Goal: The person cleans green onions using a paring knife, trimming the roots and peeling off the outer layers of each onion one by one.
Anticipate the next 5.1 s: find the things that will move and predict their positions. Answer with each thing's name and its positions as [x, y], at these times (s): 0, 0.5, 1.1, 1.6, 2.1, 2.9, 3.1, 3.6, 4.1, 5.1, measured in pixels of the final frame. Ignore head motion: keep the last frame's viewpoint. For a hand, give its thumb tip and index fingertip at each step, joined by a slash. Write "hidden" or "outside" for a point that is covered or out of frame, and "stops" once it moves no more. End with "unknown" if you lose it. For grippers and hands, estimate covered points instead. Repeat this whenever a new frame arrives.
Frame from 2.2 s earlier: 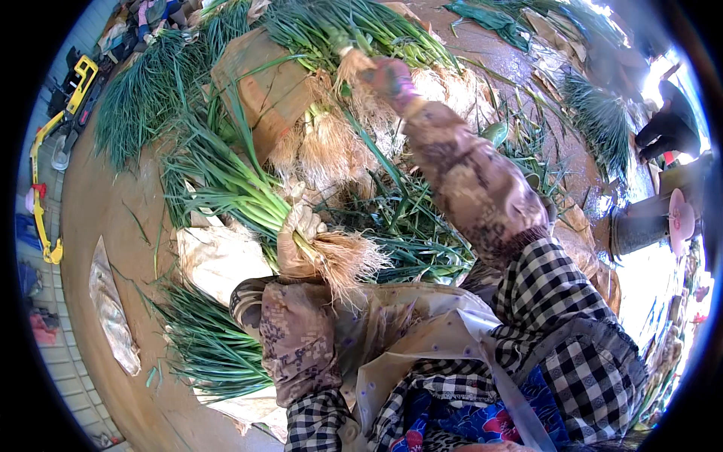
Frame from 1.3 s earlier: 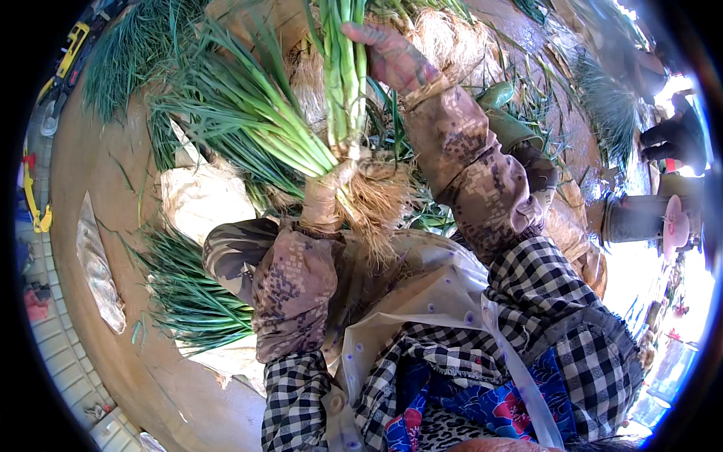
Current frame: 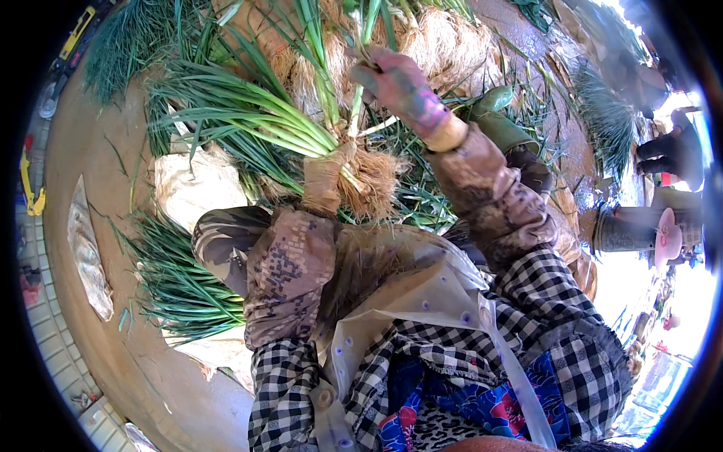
large bunch of green onions: [316, 141] [300, 137] [297, 136] [308, 141] [304, 137] [292, 150] [281, 155] [323, 150] [314, 148] [314, 148]
left hand: [348, 141]/[344, 129] [338, 139]/[327, 130] [321, 146]/[326, 127] [343, 148]/[344, 135] [340, 139]/[351, 137] [330, 146]/[327, 125] [317, 148]/[306, 140] [368, 165]/[360, 156] [351, 154]/[350, 143] [349, 157]/[351, 156]
right hand: [343, 73]/[351, 62] [366, 138]/[361, 138] [402, 131]/[384, 120] [349, 107]/[344, 117] [376, 158]/[371, 179] [473, 104]/[467, 113] [426, 137]/[437, 131] [334, 90]/[335, 71] [474, 112]/[468, 119] [358, 143]/[354, 142]

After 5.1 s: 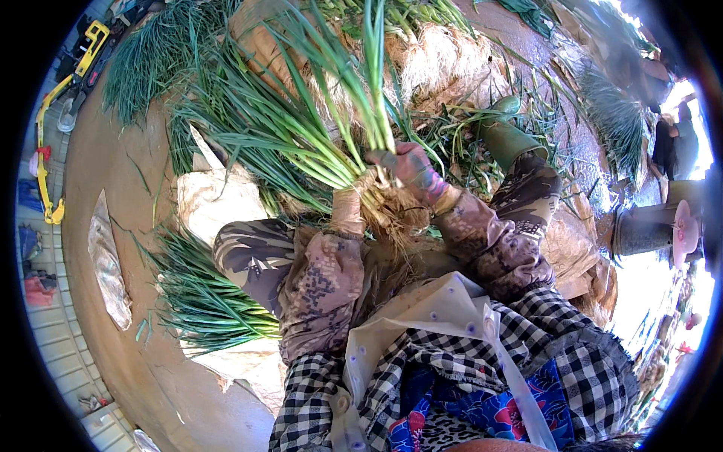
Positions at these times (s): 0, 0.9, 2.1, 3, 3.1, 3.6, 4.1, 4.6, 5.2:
large bunch of green onions: [333, 162] [336, 155] [349, 166] [356, 166] [357, 165] [355, 158] [318, 159] [316, 167] [304, 171]
left hand: [367, 170]/[369, 170] [367, 163]/[369, 154] [382, 187]/[390, 168] [398, 187]/[396, 170] [399, 188]/[398, 172] [383, 176]/[385, 157] [336, 175]/[351, 146] [338, 194]/[348, 201] [329, 191]/[343, 163]
right hand: [374, 156]/[372, 155] [384, 149]/[387, 141] [358, 98]/[353, 96] [361, 83]/[368, 72] [358, 89]/[362, 79] [461, 88]/[452, 85] [509, 99]/[520, 90] [364, 55]/[353, 50] [459, 112]/[453, 96]

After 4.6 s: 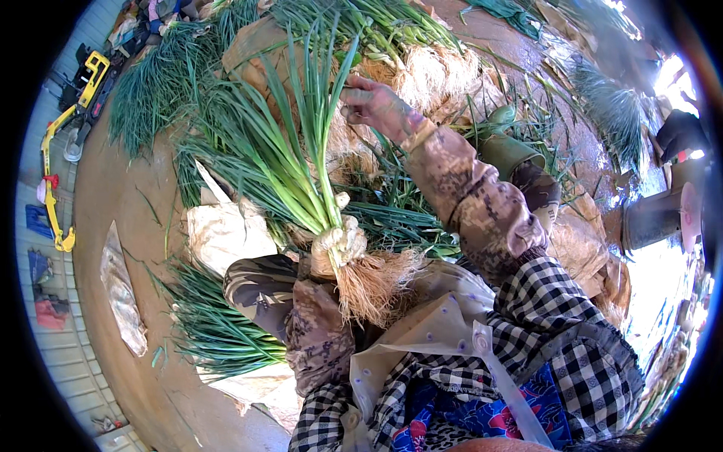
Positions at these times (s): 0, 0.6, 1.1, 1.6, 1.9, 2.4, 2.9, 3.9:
large bunch of green onions: [311, 203] [300, 207] [334, 202] [310, 204] [234, 214] [239, 226] [262, 202] [320, 197]
left hand: [333, 228]/[344, 233] [326, 225]/[337, 196] [366, 224]/[368, 210] [323, 228]/[336, 212] [269, 242]/[282, 230] [261, 246]/[269, 236] [287, 207]/[291, 193] [358, 199]/[353, 182]
right hand: [346, 89]/[336, 84] [448, 130]/[441, 115] [343, 111]/[343, 95] [469, 52]/[473, 57] [456, 129]/[454, 115] [394, 217]/[396, 215] [397, 106]/[404, 85] [387, 158]/[380, 156]

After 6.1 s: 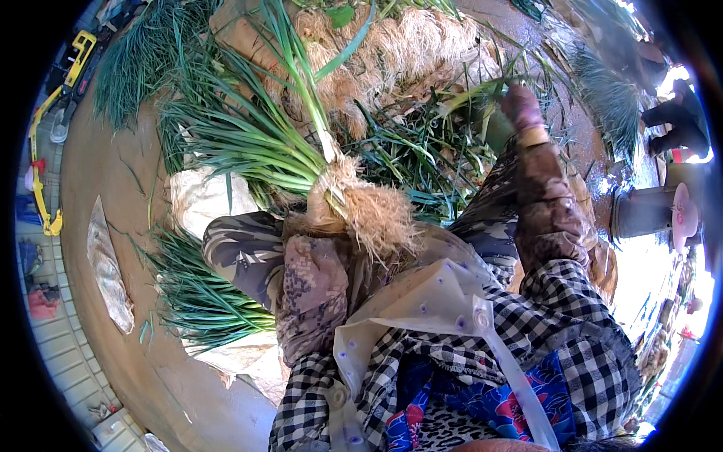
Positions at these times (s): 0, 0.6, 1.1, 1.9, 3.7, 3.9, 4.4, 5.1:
large bunch of green onions: [303, 167] [301, 175] [303, 171] [307, 170] [307, 162] [304, 167] [285, 145] [302, 151]
left hand: [329, 167]/[340, 159] [328, 175]/[339, 164] [333, 170]/[346, 162] [333, 172]/[340, 157] [339, 166]/[347, 155] [330, 170]/[337, 160] [313, 135]/[320, 127] [353, 154]/[354, 149]
right hand: [488, 86]/[489, 85] [337, 123]/[342, 127] [436, 113]/[437, 102] [436, 107]/[439, 116] [330, 126]/[327, 108] [343, 156]/[340, 147] [415, 119]/[400, 111] [327, 153]/[328, 119]

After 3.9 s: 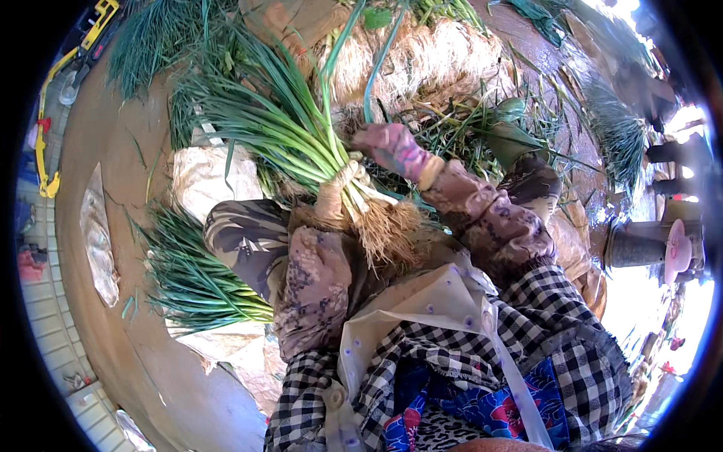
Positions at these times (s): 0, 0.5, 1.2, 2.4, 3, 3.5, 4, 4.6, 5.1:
large bunch of green onions: [319, 158] [304, 133] [319, 143] [295, 144] [309, 151] [298, 129] [312, 114] [337, 118] [380, 43]
single thin green onion: hidden hidden hidden [486, 103] [436, 100] hidden hidden hidden hidden
left hand: [345, 165]/[353, 156] [334, 128]/[340, 121] [368, 152]/[369, 148] [325, 147]/[335, 146] [348, 163]/[352, 148] [330, 112]/[338, 105] [361, 104]/[364, 95] [427, 145]/[420, 135] [387, 168]/[392, 168]
right hand: [358, 153]/[356, 144] [436, 127]/[420, 117] [345, 147]/[349, 114] [491, 85]/[485, 84] [432, 71]/[429, 70] [431, 161]/[443, 114] [459, 116]/[419, 104] [400, 108]/[366, 107] [384, 54]/[369, 45]

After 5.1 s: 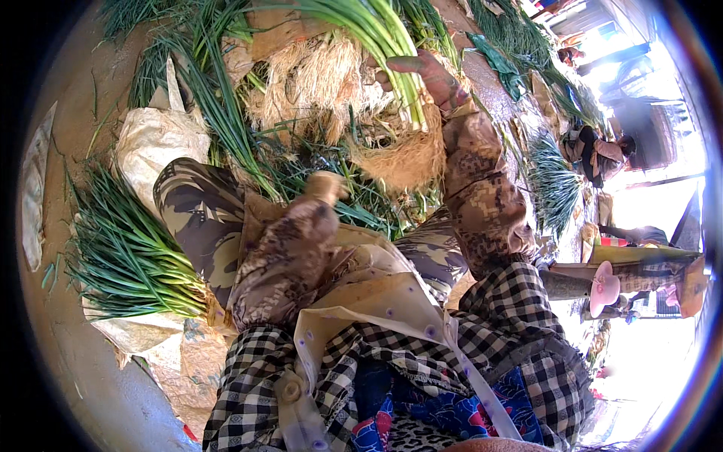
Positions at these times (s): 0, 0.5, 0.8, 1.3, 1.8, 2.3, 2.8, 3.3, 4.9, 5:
large bunch of green onions: [390, 51] [337, 131] [328, 126] [292, 91] [245, 92] [69, 209] [117, 298] [163, 306] [145, 247] [145, 247]
left hand: [342, 174]/[346, 175] [323, 107]/[345, 106] [333, 103]/[338, 101] [283, 60]/[284, 62] [246, 65]/[241, 69] [57, 131]/[58, 128] [116, 284]/[119, 281] [173, 304]/[176, 305] [118, 189]/[108, 177] [122, 163]/[117, 148]
right hand: [392, 61]/[376, 50] [351, 125]/[328, 146] [402, 143]/[383, 131] [427, 187]/[429, 184] [306, 122]/[299, 105] [405, 153]/[406, 148] [339, 185]/[337, 181] [333, 193]/[327, 185] [360, 87]/[353, 91] [371, 84]/[362, 86]

